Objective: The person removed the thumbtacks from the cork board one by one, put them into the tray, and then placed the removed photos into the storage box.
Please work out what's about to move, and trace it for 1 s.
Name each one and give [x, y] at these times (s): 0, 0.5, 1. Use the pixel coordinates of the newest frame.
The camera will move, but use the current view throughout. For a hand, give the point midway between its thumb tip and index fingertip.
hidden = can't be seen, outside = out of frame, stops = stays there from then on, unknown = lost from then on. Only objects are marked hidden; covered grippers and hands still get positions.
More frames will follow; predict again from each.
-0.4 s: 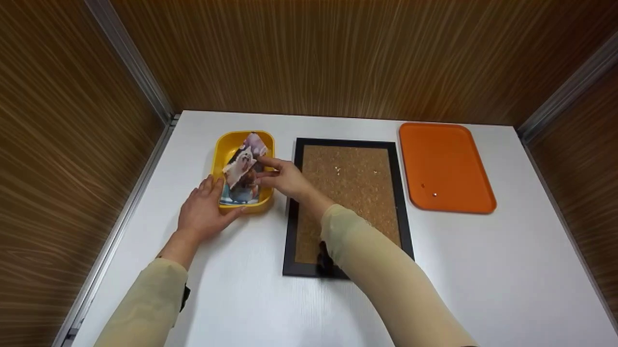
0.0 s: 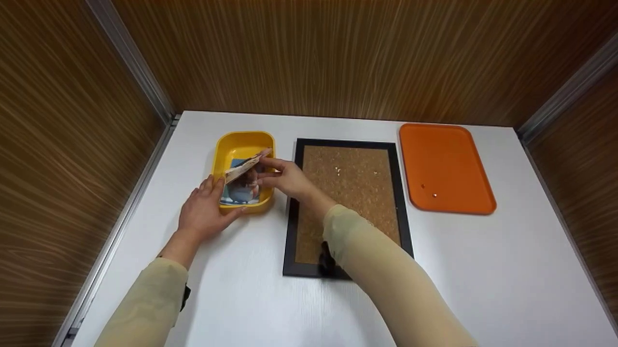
right hand: [263, 167] [267, 166] [275, 163]

